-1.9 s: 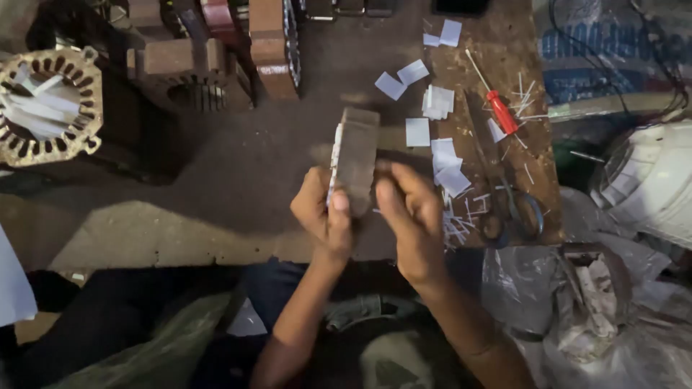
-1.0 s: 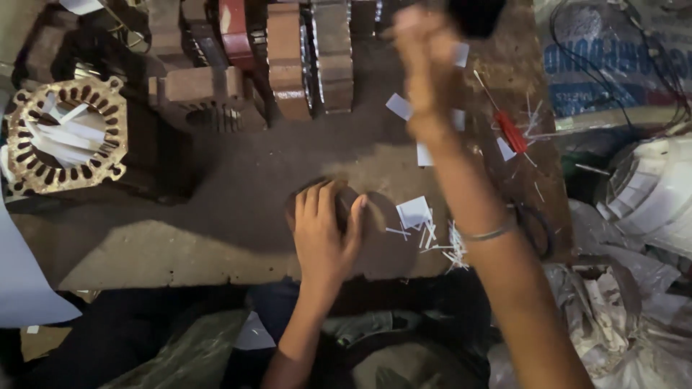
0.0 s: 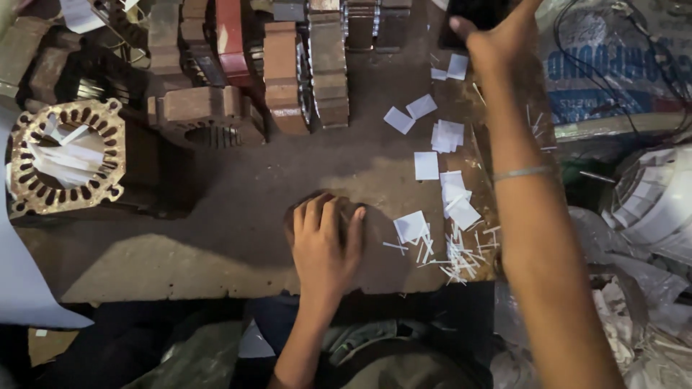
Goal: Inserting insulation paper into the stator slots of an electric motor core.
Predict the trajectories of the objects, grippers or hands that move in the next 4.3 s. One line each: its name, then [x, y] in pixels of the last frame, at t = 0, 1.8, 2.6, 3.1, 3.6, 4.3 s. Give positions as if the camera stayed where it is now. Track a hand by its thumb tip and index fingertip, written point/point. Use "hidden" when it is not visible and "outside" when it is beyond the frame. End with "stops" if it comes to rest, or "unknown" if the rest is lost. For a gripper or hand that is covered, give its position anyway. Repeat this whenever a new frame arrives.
brown stator core: [205, 113] [205, 113] [188, 108] [125, 69] [194, 112] [210, 113]
left hand: [360, 213]/[340, 199] [356, 214]/[336, 206] [209, 113]/[199, 113] [146, 81]/[145, 68] [220, 116]/[217, 120] [235, 105]/[227, 94]
right hand: [455, 23]/outside outside unknown

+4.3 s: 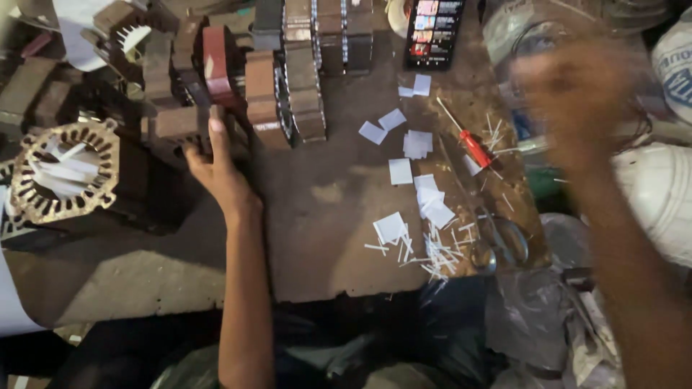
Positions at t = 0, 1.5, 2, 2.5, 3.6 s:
brown stator core: [192, 130] [229, 113] [229, 113] [229, 113] [350, 238]
large blue-handled scissors: [483, 211] [483, 211] [483, 211] [483, 211] [499, 216]
right hand: [478, 91]/[494, 32] [439, 297]/[447, 266] [459, 304]/[470, 274] [456, 308]/[464, 281] [500, 256]/[508, 239]

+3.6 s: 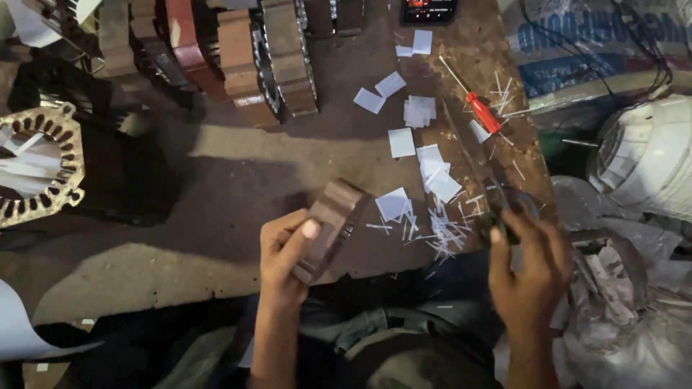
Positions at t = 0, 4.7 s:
large blue-handled scissors: [493, 189] [507, 289]
white insulation paper piece: [394, 204] [436, 238]
left hand: [305, 225]/[316, 242] [432, 243]/[443, 226]
right hand: [495, 234]/[503, 216] [492, 366]/[523, 333]

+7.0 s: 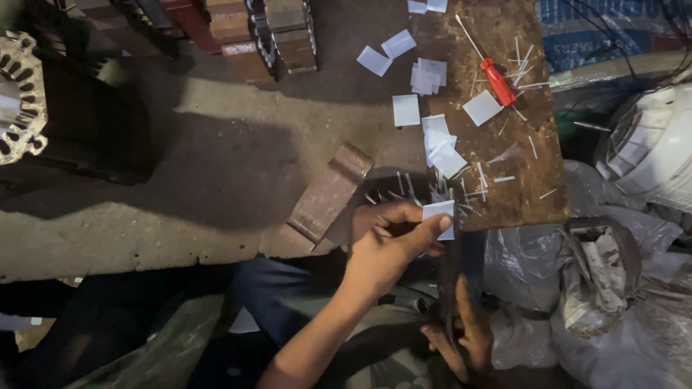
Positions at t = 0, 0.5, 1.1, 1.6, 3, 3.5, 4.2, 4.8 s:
large blue-handled scissors: [452, 281] [510, 165] [509, 162] [509, 162] [509, 162] [513, 154] [515, 258] [477, 266]
white insulation paper piece: [439, 219] [440, 270] [417, 267] [365, 205] hidden hidden hidden hidden
white insulation paper piece: hidden hidden hidden hidden hidden hidden [469, 132] [461, 196]
left hand: [441, 226]/[439, 225] [419, 291]/[440, 288] [389, 282]/[405, 273] [268, 236]/[267, 236] [317, 185]/[329, 166] [259, 266]/[261, 266] [469, 164]/[475, 152] [457, 201]/[453, 205]
right hand: [429, 329]/[462, 279] [507, 218]/[506, 192] [434, 280]/[429, 269] [388, 215]/[378, 203] [368, 189]/[376, 185] [523, 201]/[540, 185] [480, 305]/[487, 293] [459, 339]/[480, 268]

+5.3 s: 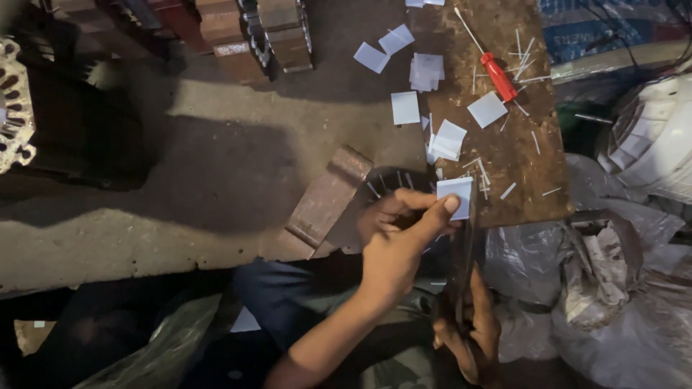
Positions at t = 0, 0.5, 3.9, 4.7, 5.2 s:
large blue-handled scissors: [466, 263] [466, 261] [493, 284] [512, 162] [512, 162]
white insulation paper piece: [454, 199] [443, 188] [442, 227] [428, 275] [392, 253]
left hand: [447, 207]/[442, 207] [439, 198]/[433, 182] [435, 228]/[451, 209] [415, 299]/[417, 282] [388, 284]/[373, 272]
right hand: [438, 322]/[472, 266] [440, 318]/[471, 264] [499, 331]/[520, 308] [452, 275]/[451, 267] [401, 268]/[408, 249]

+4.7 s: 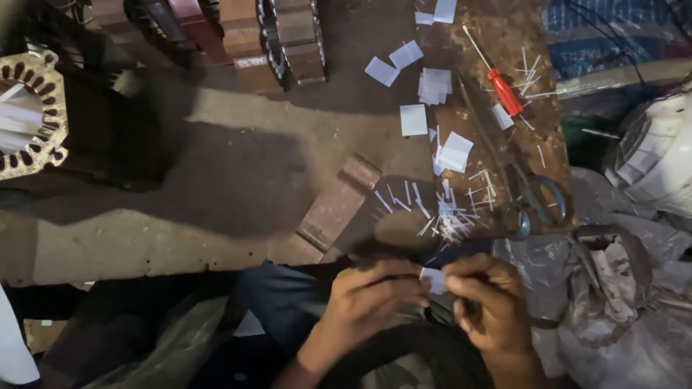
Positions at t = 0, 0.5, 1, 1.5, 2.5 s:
white insulation paper piece: [434, 280] [398, 257] [353, 225] hidden hidden
left hand: [420, 302]/[422, 285] [394, 286]/[379, 273] [305, 261]/[298, 203] [328, 269]/[309, 203] [352, 229]/[297, 200]
right hand: [457, 281]/[456, 273] [407, 272]/[413, 253] [357, 223]/[367, 224] [362, 230]/[364, 220] [377, 227]/[383, 219]

